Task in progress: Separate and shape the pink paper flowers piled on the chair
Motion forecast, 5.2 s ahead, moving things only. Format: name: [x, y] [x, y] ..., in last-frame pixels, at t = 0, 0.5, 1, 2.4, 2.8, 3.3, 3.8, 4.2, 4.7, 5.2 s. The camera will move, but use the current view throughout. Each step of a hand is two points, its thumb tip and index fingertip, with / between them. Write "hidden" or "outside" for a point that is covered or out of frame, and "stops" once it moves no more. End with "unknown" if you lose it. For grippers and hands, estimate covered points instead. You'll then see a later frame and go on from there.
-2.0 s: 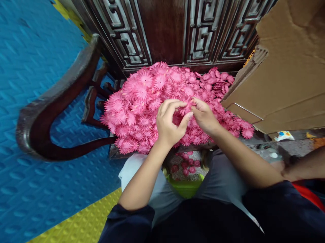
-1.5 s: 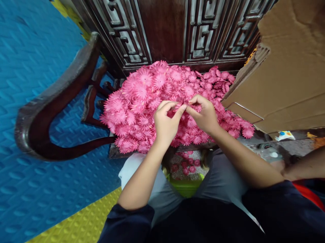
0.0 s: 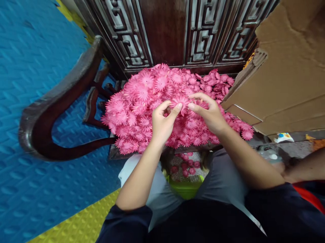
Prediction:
stack of pink paper flowers: [181, 103] [183, 107] stops
left hand: [183, 105]/[179, 111] [180, 105]/[178, 106] [178, 104]/[177, 107] [186, 107]/[185, 105] [184, 107]/[183, 107] [181, 109]/[180, 110] [185, 108]/[184, 108] [185, 106]/[185, 107] [187, 101]/[184, 105] [188, 107]/[182, 106]
right hand: [189, 105]/[189, 99] [185, 110]/[188, 107] [187, 108]/[189, 107] [184, 109]/[189, 112] [186, 108]/[188, 109] [185, 110]/[184, 107] [188, 108]/[185, 105] [188, 106]/[186, 104] [183, 104]/[184, 102] [185, 107]/[184, 104]

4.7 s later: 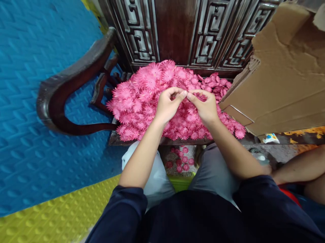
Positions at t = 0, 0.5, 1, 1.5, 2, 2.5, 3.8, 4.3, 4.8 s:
stack of pink paper flowers: [187, 95] [187, 95] [189, 97] [191, 95] [209, 83] [195, 92] [189, 96] [186, 98] [186, 98]
pink paper flower: hidden hidden hidden [185, 93] [156, 74] hidden hidden hidden hidden
left hand: [190, 91]/[186, 95] [191, 95]/[185, 95] [189, 95]/[183, 96] [188, 91]/[182, 96] [158, 75]/[155, 84] [170, 82]/[162, 80] [189, 97]/[186, 93] [187, 98]/[184, 99] [187, 99]/[183, 99]
right hand: [186, 94]/[186, 93] [187, 97]/[187, 94] [191, 96]/[191, 96] [197, 96]/[196, 96] [211, 87]/[211, 86] [198, 91]/[199, 90] [190, 94]/[190, 95] [188, 96]/[189, 95] [187, 97]/[187, 98]

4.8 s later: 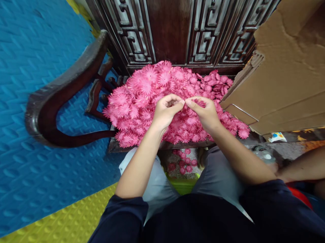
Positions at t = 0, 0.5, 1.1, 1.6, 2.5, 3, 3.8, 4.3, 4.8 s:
stack of pink paper flowers: [185, 102] [185, 100] [191, 93] [195, 105] [188, 99] [186, 99] [184, 102] [181, 101] [193, 87]
pink paper flower: hidden hidden hidden hidden hidden hidden hidden [169, 95] [139, 82]
left hand: [186, 104]/[182, 104] [186, 98]/[183, 100] [178, 97]/[180, 97] [199, 114]/[195, 106] [189, 104]/[187, 100] [189, 102]/[186, 101] [183, 99]/[183, 103] [164, 87]/[164, 96] [132, 83]/[136, 85]
right hand: [186, 101]/[186, 102] [185, 103]/[185, 100] [195, 91]/[194, 96] [204, 84]/[182, 98] [190, 100]/[190, 101] [188, 102]/[188, 105] [186, 101]/[188, 104] [186, 102]/[189, 105] [197, 92]/[199, 96]

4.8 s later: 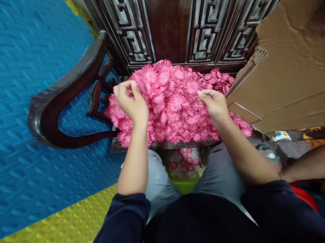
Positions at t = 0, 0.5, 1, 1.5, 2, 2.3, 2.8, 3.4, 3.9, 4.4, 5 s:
stack of pink paper flowers: [193, 86] [184, 94] [187, 99] [185, 102] [184, 98] [184, 97] [208, 80] [186, 95] [187, 100] [187, 101] [188, 98]
pink paper flower: hidden hidden hidden hidden [173, 90] [172, 91] [130, 70] hidden hidden hidden hidden
left hand: [131, 83]/[135, 85] [178, 96]/[177, 95] [188, 101]/[186, 101] [183, 103]/[184, 105] [163, 89]/[165, 92] [161, 88]/[164, 91] [123, 74]/[128, 78] [179, 94]/[178, 94] [188, 100]/[186, 102] [191, 101]/[185, 104] [179, 93]/[175, 101]
right hand: [197, 91]/[199, 95] [189, 99]/[189, 101] [187, 101]/[189, 103] [184, 105]/[187, 107] [192, 98]/[194, 101] [193, 98]/[194, 101] [211, 87]/[211, 89] [190, 98]/[192, 99] [187, 103]/[189, 104] [187, 103]/[189, 105] [192, 97]/[194, 102]

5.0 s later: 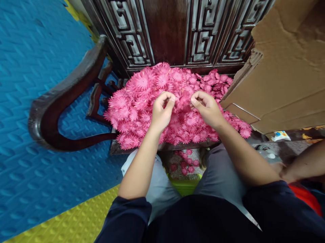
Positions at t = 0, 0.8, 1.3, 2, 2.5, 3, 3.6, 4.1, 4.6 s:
stack of pink paper flowers: [187, 100] [199, 94] [183, 101] [187, 102] [187, 104] [189, 102] [185, 103] stops
pink paper flower: [179, 101] [113, 77] [127, 76] [127, 76] [127, 76] [127, 76] hidden hidden hidden
pink paper flower: hidden hidden hidden hidden hidden [148, 82] [130, 79] stops
left hand: [177, 95]/[174, 103] [118, 82]/[122, 85] [167, 93]/[167, 90] [188, 102]/[184, 100] [184, 101]/[184, 102] [138, 81]/[142, 90] [171, 92]/[168, 93] [189, 104]/[187, 103] [183, 103]/[183, 103]
right hand: [190, 99]/[193, 104] [203, 87]/[203, 94] [188, 100]/[191, 101] [188, 103]/[189, 104] [188, 102]/[190, 103] [193, 99]/[196, 101] [189, 101]/[191, 103] [189, 103]/[191, 104] [187, 103]/[191, 105]

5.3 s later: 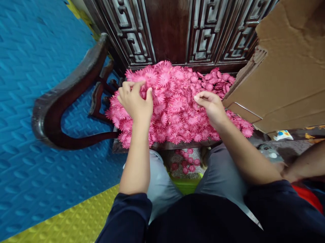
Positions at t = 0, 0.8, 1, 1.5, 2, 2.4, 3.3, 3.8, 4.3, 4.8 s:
pink paper flower: hidden hidden hidden hidden hidden [173, 89] [151, 77] stops
left hand: [153, 89]/[148, 84] [191, 103]/[190, 102] [187, 100]/[187, 100] [184, 101]/[186, 101] [189, 101]/[187, 101] [167, 86]/[165, 92] [181, 98]/[176, 95] [186, 99]/[184, 99] [188, 103]/[184, 102] [188, 101]/[184, 105]
right hand: [195, 98]/[197, 100] [191, 103]/[193, 104] [191, 102]/[194, 103] [191, 101]/[194, 104] [187, 101]/[192, 104] [195, 95]/[199, 99] [190, 98]/[191, 101] [188, 101]/[187, 101] [188, 103]/[189, 101] [191, 99]/[190, 101]

